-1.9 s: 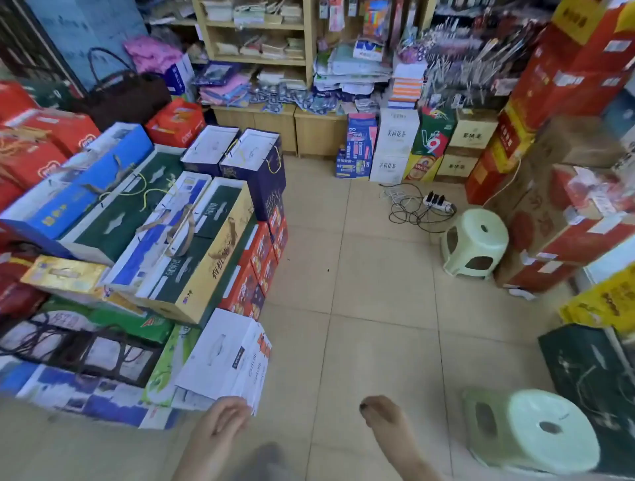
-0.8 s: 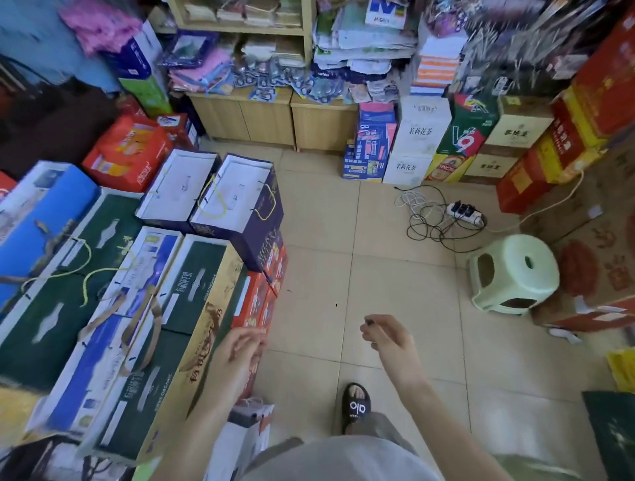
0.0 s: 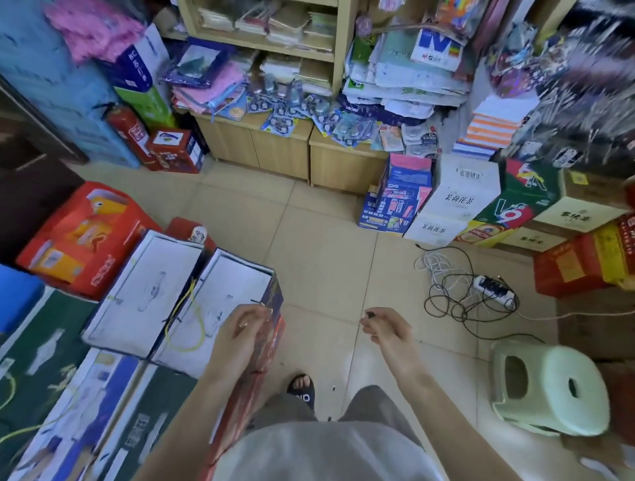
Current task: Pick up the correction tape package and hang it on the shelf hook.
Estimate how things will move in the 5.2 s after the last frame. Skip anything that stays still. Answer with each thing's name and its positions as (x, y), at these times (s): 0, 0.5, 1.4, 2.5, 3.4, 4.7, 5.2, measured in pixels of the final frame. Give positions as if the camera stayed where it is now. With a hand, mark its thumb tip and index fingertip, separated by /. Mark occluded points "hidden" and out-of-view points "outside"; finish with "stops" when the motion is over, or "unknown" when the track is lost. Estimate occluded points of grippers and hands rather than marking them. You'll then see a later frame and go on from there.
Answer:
pink holographic correction tape package: (269, 84) (269, 84) (269, 84) (269, 84) (255, 84) (260, 82) (291, 82)
teal holographic correction tape package: (295, 93) (295, 93) (295, 93) (292, 87) (286, 94) (277, 83) (314, 96)
left hand: (265, 315)/(269, 314) (291, 195)/(297, 192) (253, 72)/(257, 70) (256, 80)/(247, 86) (269, 89)/(252, 88) (263, 91)/(258, 85) (290, 87)/(284, 82)
right hand: (366, 322)/(363, 318) (365, 173)/(361, 170) (316, 66)/(312, 63) (285, 88)/(299, 90) (276, 88)/(287, 96) (268, 83)/(274, 85) (308, 92)/(307, 95)

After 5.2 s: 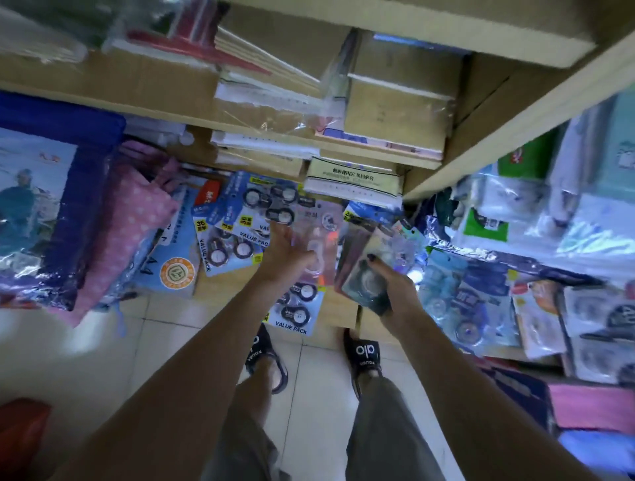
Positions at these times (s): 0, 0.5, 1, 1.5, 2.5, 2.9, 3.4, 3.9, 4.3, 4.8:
pink holographic correction tape package: (316, 241) (383, 257) (387, 256) (415, 260) hidden hidden hidden hidden hidden hidden
teal holographic correction tape package: (379, 272) (421, 275) (426, 276) (503, 299) hidden hidden hidden hidden hidden hidden
left hand: (313, 261)/(294, 241) (385, 257)/(377, 263) (394, 248)/(388, 253) (424, 264)/(406, 261) unknown
right hand: (362, 263)/(360, 267) (402, 264)/(400, 267) (404, 269)/(404, 265) (453, 292)/(453, 276) unknown

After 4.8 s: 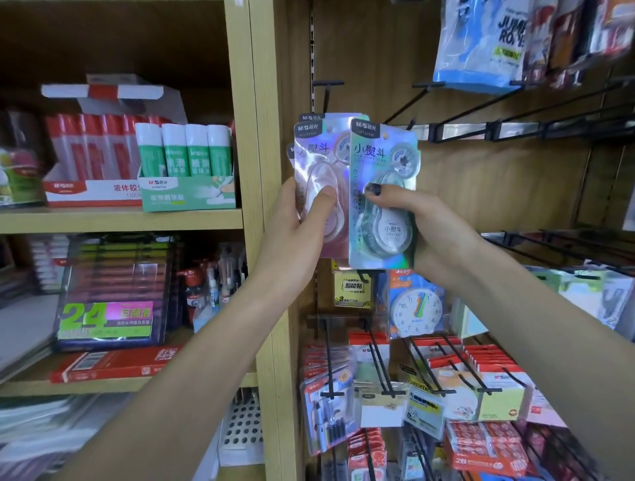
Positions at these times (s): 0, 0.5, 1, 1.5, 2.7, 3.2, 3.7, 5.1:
pink holographic correction tape package: (322, 192) (326, 195) (315, 192) (325, 187) (331, 188) (331, 182) (332, 182) (322, 161)
green holographic correction tape package: hidden hidden hidden hidden hidden hidden (374, 185) (331, 184)
pink holographic correction tape package: hidden hidden hidden hidden hidden hidden (389, 198) (356, 199)
teal holographic correction tape package: (383, 195) (383, 199) (374, 195) (381, 188) (381, 198) (388, 193) (425, 203) (394, 196)
left hand: (329, 184)/(335, 176) (337, 183)/(333, 191) (325, 182)/(326, 187) (335, 177)/(334, 190) (343, 175)/(333, 182) (336, 170)/(317, 180) (329, 168)/(309, 178) (305, 170)/(316, 158)
right hand: (364, 196)/(352, 194) (362, 195)/(353, 193) (363, 190)/(341, 183) (364, 177)/(350, 179) (367, 192)/(351, 186) (366, 188)/(359, 184) (422, 202)/(422, 212) (377, 196)/(374, 211)

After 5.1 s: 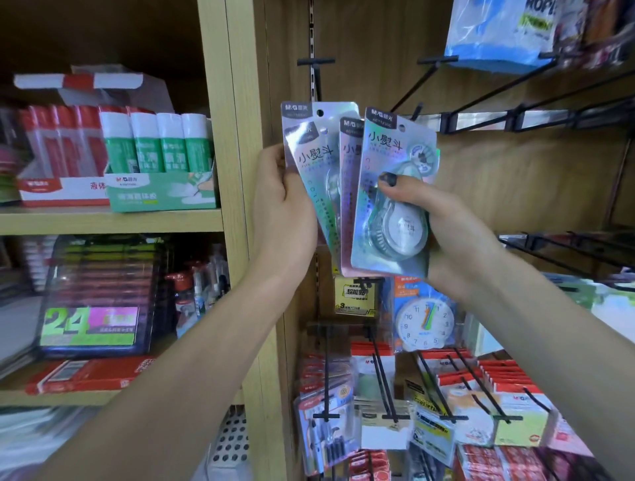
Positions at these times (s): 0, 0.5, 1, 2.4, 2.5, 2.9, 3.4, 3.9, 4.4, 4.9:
green holographic correction tape package: (321, 181) (313, 168) (314, 164) (308, 148) (309, 150) (313, 152) (317, 161) (324, 168) hidden hidden
pink holographic correction tape package: (351, 198) (336, 178) (332, 178) (304, 166) (308, 170) (317, 175) (331, 185) (343, 197) (322, 190) (303, 164)
teal holographic correction tape package: (396, 194) (381, 186) (359, 179) (373, 185) (373, 188) (375, 191) (368, 191) (371, 195) (381, 200) (370, 187)
left hand: (292, 164)/(305, 151) (315, 169)/(307, 149) (311, 168)/(332, 177) (313, 178)/(305, 138) (316, 178)/(301, 135) (316, 179)/(296, 135) (328, 164)/(316, 156) (329, 181)/(330, 187) (318, 181)/(318, 182) (320, 158)/(297, 142)
right hand: (376, 195)/(372, 212) (361, 171)/(353, 167) (341, 164)/(338, 172) (353, 176)/(347, 167) (373, 183)/(357, 179) (350, 173)/(344, 169) (345, 171)/(338, 173) (347, 184)/(340, 191) (353, 201)/(348, 204) (347, 175)/(342, 171)

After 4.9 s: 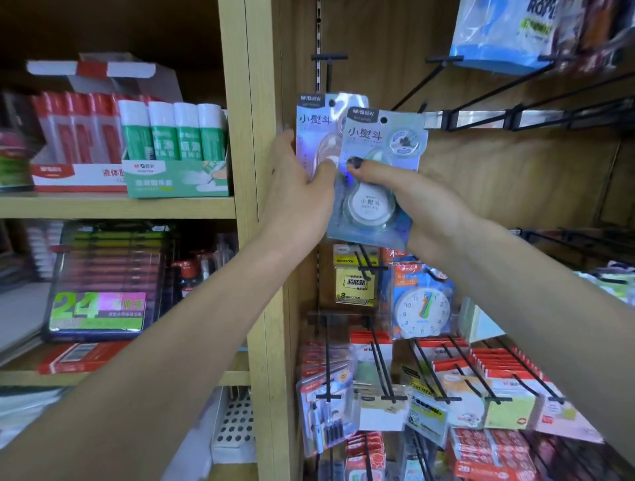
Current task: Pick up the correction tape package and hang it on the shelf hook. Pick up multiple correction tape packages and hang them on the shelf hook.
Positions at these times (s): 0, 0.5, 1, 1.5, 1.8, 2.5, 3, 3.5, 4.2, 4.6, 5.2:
teal holographic correction tape package: (377, 178) (361, 176) (367, 192) (355, 175) (343, 164) (332, 161) (329, 167) (333, 168) hidden hidden hidden
left hand: (330, 150)/(308, 135) (328, 161)/(320, 169) (343, 191)/(339, 194) (339, 198)/(331, 192) (327, 189)/(322, 186) (334, 195)/(309, 143) (342, 209)/(320, 182) (336, 246)/(329, 222) outside outside outside
right hand: (355, 167)/(350, 163) (336, 170)/(338, 173) (341, 182)/(340, 185) (363, 192)/(359, 182) (352, 183)/(347, 159) (338, 176)/(337, 166) (328, 177)/(329, 179) (332, 195)/(343, 182) outside outside outside

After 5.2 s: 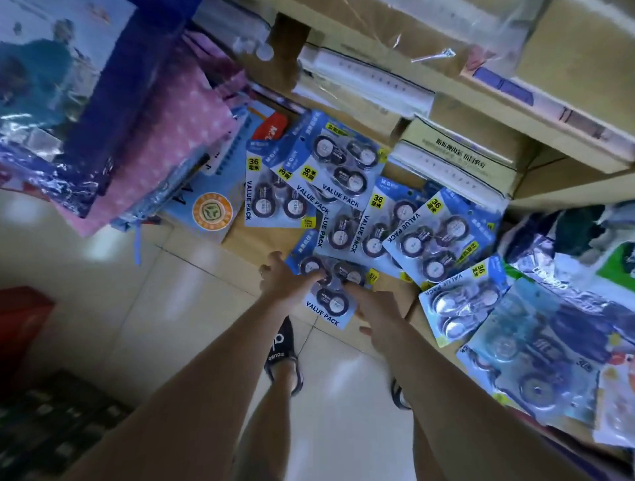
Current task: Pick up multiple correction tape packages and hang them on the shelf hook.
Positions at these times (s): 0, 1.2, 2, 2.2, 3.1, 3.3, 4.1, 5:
blue correction tape value packs: (330, 282) (320, 182) (312, 161) (306, 170) hidden hidden hidden hidden
left hand: (321, 273)/(282, 256) (292, 176)/(279, 180) (303, 153)/(274, 147) (303, 157)/(287, 152) unknown
right hand: (336, 278)/(357, 293) (340, 191)/(355, 184) (313, 164)/(358, 174) (306, 172)/(348, 169) unknown

